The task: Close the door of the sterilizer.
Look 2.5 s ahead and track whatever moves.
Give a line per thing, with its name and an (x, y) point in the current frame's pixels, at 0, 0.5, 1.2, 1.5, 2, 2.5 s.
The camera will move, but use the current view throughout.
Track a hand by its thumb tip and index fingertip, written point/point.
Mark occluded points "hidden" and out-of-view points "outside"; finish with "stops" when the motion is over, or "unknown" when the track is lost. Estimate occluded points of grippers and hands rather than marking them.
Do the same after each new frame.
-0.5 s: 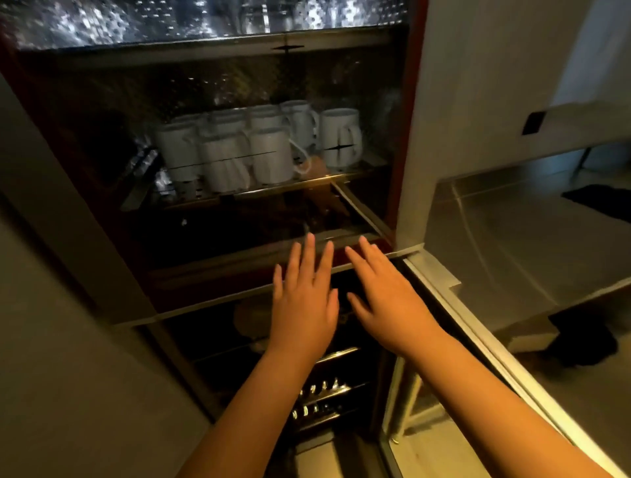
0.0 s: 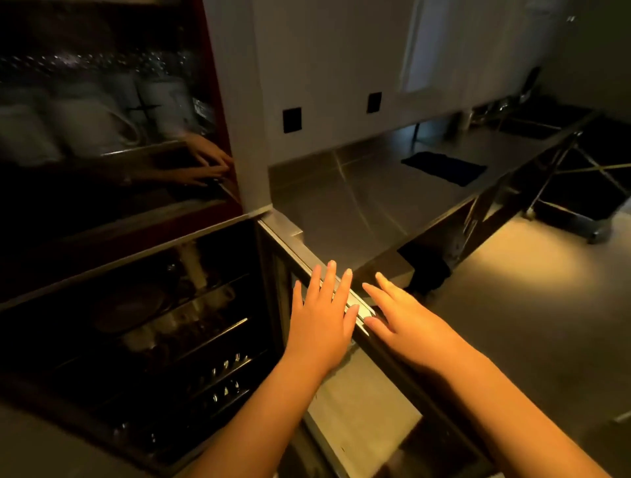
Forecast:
steel-framed glass sterilizer door: (363, 384) (359, 407) (233, 440) (199, 419) (169, 357) (168, 331)
left hand: (356, 300)/(348, 263) (356, 312)/(347, 282) (249, 330)/(243, 298) (202, 346)/(180, 307) (142, 341)/(119, 321) (132, 324)/(105, 297)
right hand: (360, 314)/(360, 276) (359, 329)/(350, 296) (252, 367)/(239, 331) (219, 355)/(198, 317) (183, 345)/(155, 305) (169, 324)/(140, 286)

